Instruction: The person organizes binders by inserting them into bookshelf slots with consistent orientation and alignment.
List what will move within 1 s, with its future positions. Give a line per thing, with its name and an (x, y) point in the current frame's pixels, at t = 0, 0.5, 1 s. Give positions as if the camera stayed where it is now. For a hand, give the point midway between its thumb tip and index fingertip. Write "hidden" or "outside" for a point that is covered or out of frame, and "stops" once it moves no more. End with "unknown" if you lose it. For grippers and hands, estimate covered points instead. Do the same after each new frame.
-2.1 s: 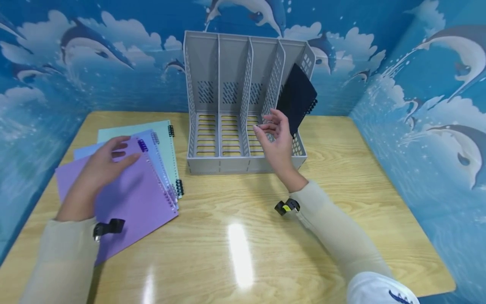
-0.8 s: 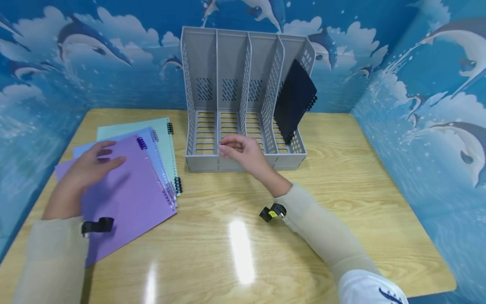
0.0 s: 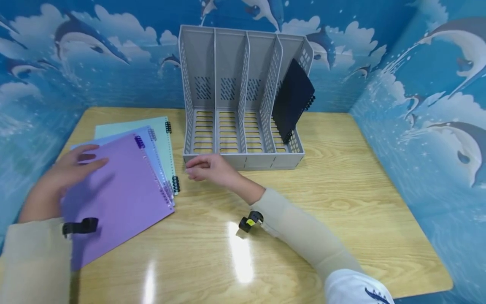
left hand: (100, 151) (90, 156) (78, 160)
right hand: (187, 169) (177, 169) (166, 168)

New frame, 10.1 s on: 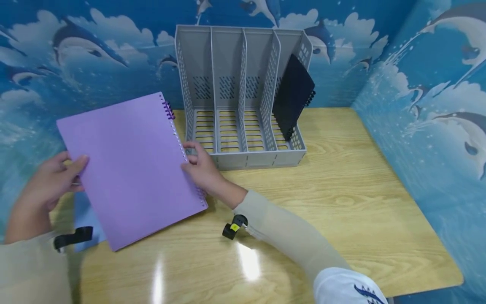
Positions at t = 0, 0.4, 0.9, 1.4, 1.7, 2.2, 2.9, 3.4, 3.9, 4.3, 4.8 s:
purple spiral notebook: (135, 170) (143, 168) (156, 165) (168, 166) (178, 164) (193, 165) (206, 160) (215, 152) (222, 148) (232, 141) (245, 133)
left hand: (87, 158) (96, 150) (112, 147) (124, 146) (132, 142) (150, 139) (162, 145) (168, 157) (174, 155) (180, 154) (178, 142)
right hand: (181, 153) (189, 154) (202, 156) (213, 158) (220, 155) (232, 155) (243, 152) (252, 148) (259, 146) (269, 142) (279, 139)

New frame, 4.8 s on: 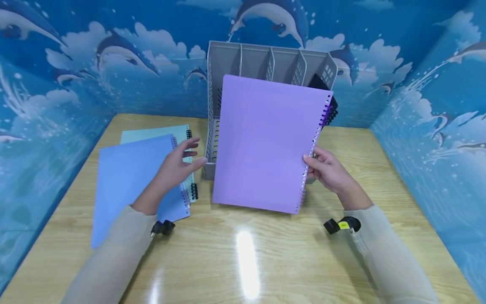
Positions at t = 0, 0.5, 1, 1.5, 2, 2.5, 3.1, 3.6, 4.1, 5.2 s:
purple spiral notebook: (268, 145) (274, 140) (280, 134) (287, 126) (301, 116) (307, 108) (319, 101) (327, 96) (333, 92) (350, 85)
left hand: (202, 148) (209, 148) stops
right hand: (301, 153) (307, 149) (312, 145) (320, 141) (331, 135) (334, 131) (342, 127) (347, 124) (351, 123) (369, 120)

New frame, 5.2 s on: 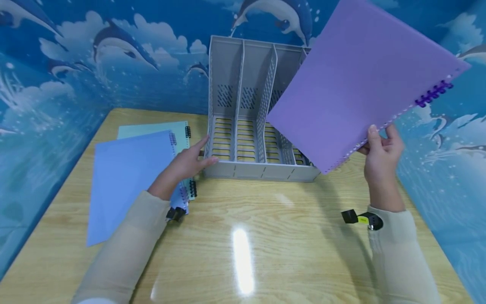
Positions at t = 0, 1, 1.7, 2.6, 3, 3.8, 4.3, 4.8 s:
purple spiral notebook: (354, 84) (348, 80) (341, 80) (311, 88) (306, 93) (301, 98) stops
right hand: (372, 120) (355, 111) (346, 109) (321, 111) (312, 117) (305, 123) (306, 126) (302, 129)

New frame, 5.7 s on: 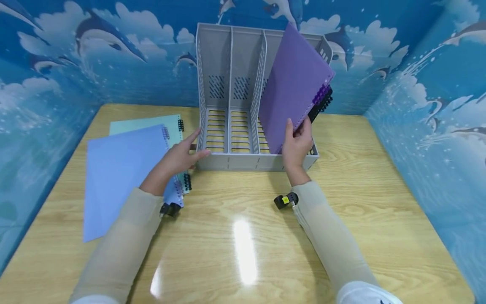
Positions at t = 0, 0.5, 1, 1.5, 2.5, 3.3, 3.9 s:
left hand: (205, 137) (205, 137) (202, 136) (201, 136) (185, 136) (146, 130) (124, 137)
right hand: (294, 115) (297, 114) (302, 115) (304, 120) (295, 126) (233, 138) (200, 145)

